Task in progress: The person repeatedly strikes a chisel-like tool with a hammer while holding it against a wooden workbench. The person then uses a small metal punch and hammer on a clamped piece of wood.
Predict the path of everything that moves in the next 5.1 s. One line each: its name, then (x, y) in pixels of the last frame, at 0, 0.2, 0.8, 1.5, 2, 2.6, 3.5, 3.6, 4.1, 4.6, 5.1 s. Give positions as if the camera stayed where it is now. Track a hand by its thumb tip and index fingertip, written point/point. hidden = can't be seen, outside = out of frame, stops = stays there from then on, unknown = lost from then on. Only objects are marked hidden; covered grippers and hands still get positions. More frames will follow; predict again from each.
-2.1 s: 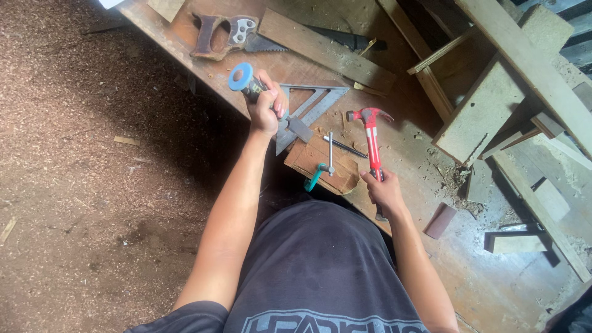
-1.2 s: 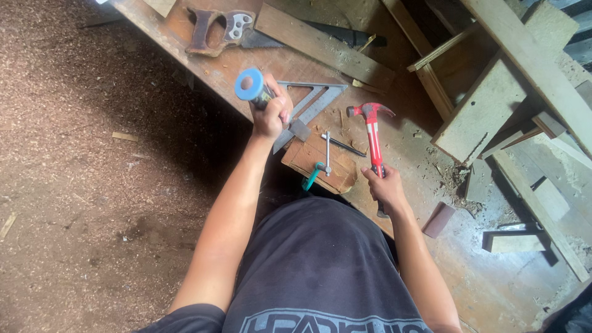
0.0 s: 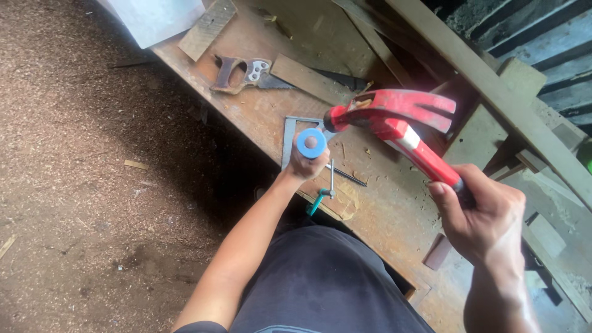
red claw hammer: (412, 146) (384, 150) (352, 176) (513, 82) (480, 123) (406, 136) (399, 135) (398, 136) (394, 137) (394, 137) (384, 131)
chisel with blue cap: (310, 152) (312, 155) (310, 149) (311, 154) (311, 154) (304, 147) (297, 143) (297, 144) (289, 145) (286, 141) (296, 141)
left hand: (324, 149)/(322, 150) (329, 150)/(328, 149) (327, 154)/(321, 149) (325, 153)/(322, 154) (328, 155)/(323, 153) (321, 145)/(316, 147) (311, 143)/(307, 140) (310, 144)/(306, 142) (304, 142)/(298, 139) (298, 139)/(294, 135) (309, 140)/(305, 137)
right hand: (432, 180)/(440, 173) (411, 186)/(425, 178) (408, 197)/(406, 173) (484, 158)/(487, 158) (472, 176)/(476, 169) (430, 180)/(444, 179) (418, 182)/(426, 183) (417, 182)/(426, 187) (416, 182)/(425, 183) (416, 183)/(424, 185) (409, 175)/(420, 178)

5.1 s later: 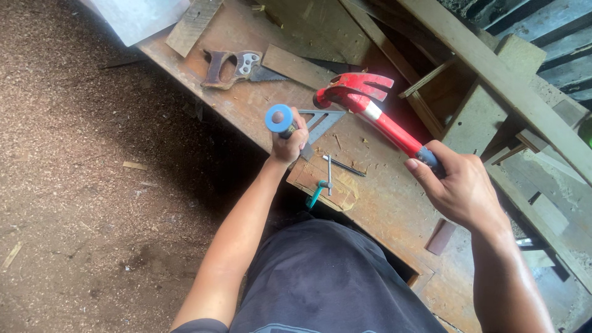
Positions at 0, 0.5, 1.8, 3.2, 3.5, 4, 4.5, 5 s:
red claw hammer: (379, 118) (381, 107) (354, 102) (402, 97) (391, 123) (456, 137) (395, 142) (365, 144)
chisel with blue cap: (290, 133) (292, 135) (298, 136) (316, 146) (323, 150) (319, 149) (316, 148) (309, 144)
left hand: (303, 132)/(299, 129) (307, 133)/(304, 131) (315, 135)/(312, 136) (331, 140)/(326, 138) (335, 151)/(327, 150) (330, 145)/(321, 148) (328, 145)/(323, 145) (323, 146)/(322, 143)
right hand: (407, 163)/(418, 164) (415, 149)/(427, 153) (391, 143)/(406, 147) (429, 146)/(428, 144) (424, 165)/(430, 164) (457, 175)/(455, 173) (408, 181)/(412, 176) (395, 184)/(414, 184)

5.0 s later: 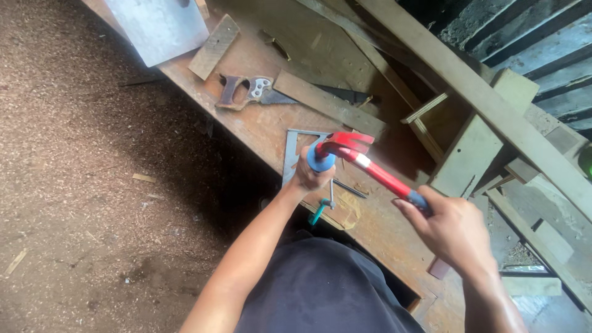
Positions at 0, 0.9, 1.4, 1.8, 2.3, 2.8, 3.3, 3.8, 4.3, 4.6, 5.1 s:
red claw hammer: (372, 167) (410, 172) (390, 150) (372, 158) stops
chisel with blue cap: (318, 166) (319, 166) (309, 161) (279, 147) (278, 144) (283, 145) (289, 142) (300, 148) (306, 156) (311, 163) (304, 162)
left hand: (332, 168)/(330, 166) (333, 168)/(328, 167) (323, 161)/(320, 164) (282, 139)/(280, 142) (279, 135)/(277, 136) (284, 136)/(282, 137) (296, 136)/(293, 136) (311, 147)/(309, 145) (320, 157)/(318, 157) (327, 164)/(323, 165) (320, 162)/(317, 161)
right hand: (400, 207)/(418, 207) (433, 204)/(449, 202) (411, 188)/(428, 192) (388, 192)/(397, 199) (388, 192)/(395, 198) (385, 193)/(395, 206) stops

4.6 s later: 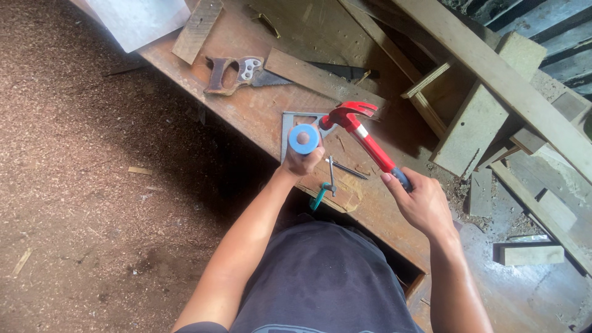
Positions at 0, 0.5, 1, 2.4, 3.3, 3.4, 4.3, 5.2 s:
red claw hammer: (369, 142) (371, 142) (372, 143) (373, 143) (373, 144) (374, 143) (412, 157) (367, 167)
chisel with blue cap: (304, 148) (297, 147) (285, 128) (279, 121) (294, 135) (298, 138) (315, 156) (314, 155)
left hand: (321, 147)/(317, 148) (314, 146)/(311, 144) (293, 123)/(292, 124) (283, 114)/(282, 114) (308, 131)/(306, 131) (313, 136)/(310, 136) (331, 152)/(329, 151) (330, 147)/(331, 150)
right hand: (384, 175)/(397, 188) (386, 176)/(398, 188) (389, 177)/(398, 185) (388, 177)/(400, 191) (389, 177)/(399, 187) (392, 176)/(403, 187) (431, 192)/(436, 195) (408, 206)/(432, 206)

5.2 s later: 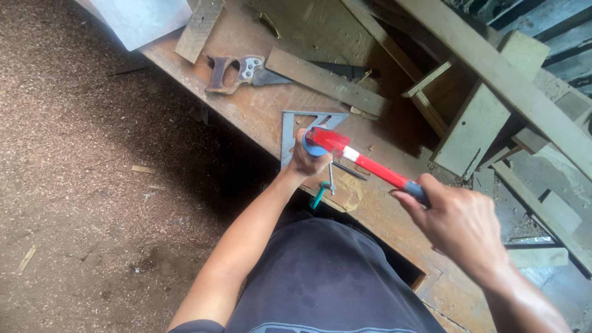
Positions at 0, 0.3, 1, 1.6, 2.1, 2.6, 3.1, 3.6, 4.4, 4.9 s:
red claw hammer: (364, 161) (385, 160) (430, 154) (378, 163) (393, 164) (436, 143) (405, 138) (346, 129) (356, 129) (391, 122)
chisel with blue cap: (313, 151) (313, 150) (312, 149) (317, 149) (315, 149) (314, 146) (307, 143) (299, 140) (301, 141) (312, 144)
left hand: (329, 144)/(329, 146) (328, 149)/(327, 151) (329, 146)/(323, 149) (330, 149)/(329, 148) (328, 147)/(324, 147) (329, 145)/(324, 147) (320, 143)/(317, 144) (315, 140)/(313, 141) (316, 142)/(314, 144) (324, 141)/(319, 139)
right hand: (404, 199)/(428, 200) (405, 196)/(423, 195) (432, 190)/(437, 189) (412, 206)/(430, 209) (410, 201)/(429, 204) (428, 181)/(430, 183) (399, 185)/(405, 184) (331, 164)/(325, 153) (349, 169)/(347, 165) (410, 165)/(427, 163)

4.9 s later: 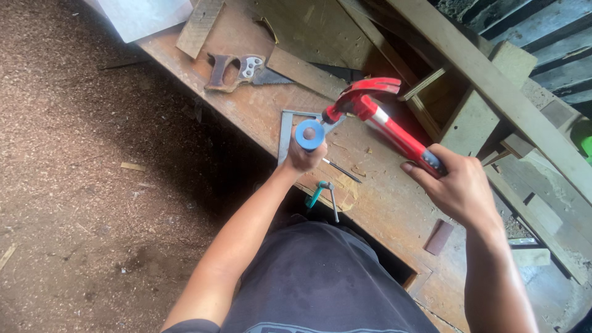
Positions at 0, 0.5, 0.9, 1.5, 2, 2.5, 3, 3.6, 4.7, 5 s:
red claw hammer: (388, 125) (363, 148) (380, 138) (401, 131) (336, 155) (382, 119) (357, 145) (379, 152) (379, 116) (364, 143)
chisel with blue cap: (309, 145) (308, 145) (313, 147) (314, 142) (293, 139) (299, 142) (306, 147) (310, 151) (306, 142) (311, 148)
left hand: (321, 142)/(316, 141) (323, 145)/(325, 141) (327, 145)/(325, 143) (324, 138)/(322, 137) (312, 137)/(308, 138) (315, 141)/(311, 142) (322, 144)/(323, 133) (325, 145)/(328, 135) (320, 141)/(313, 141) (323, 146)/(321, 144)
right hand: (407, 168)/(422, 166) (405, 176)/(433, 179) (415, 171)/(438, 174) (414, 165)/(414, 173) (331, 179)/(327, 175) (373, 154)/(378, 162) (391, 167)/(415, 165) (408, 179)/(449, 181) (409, 157)/(439, 157) (401, 177)/(427, 177)

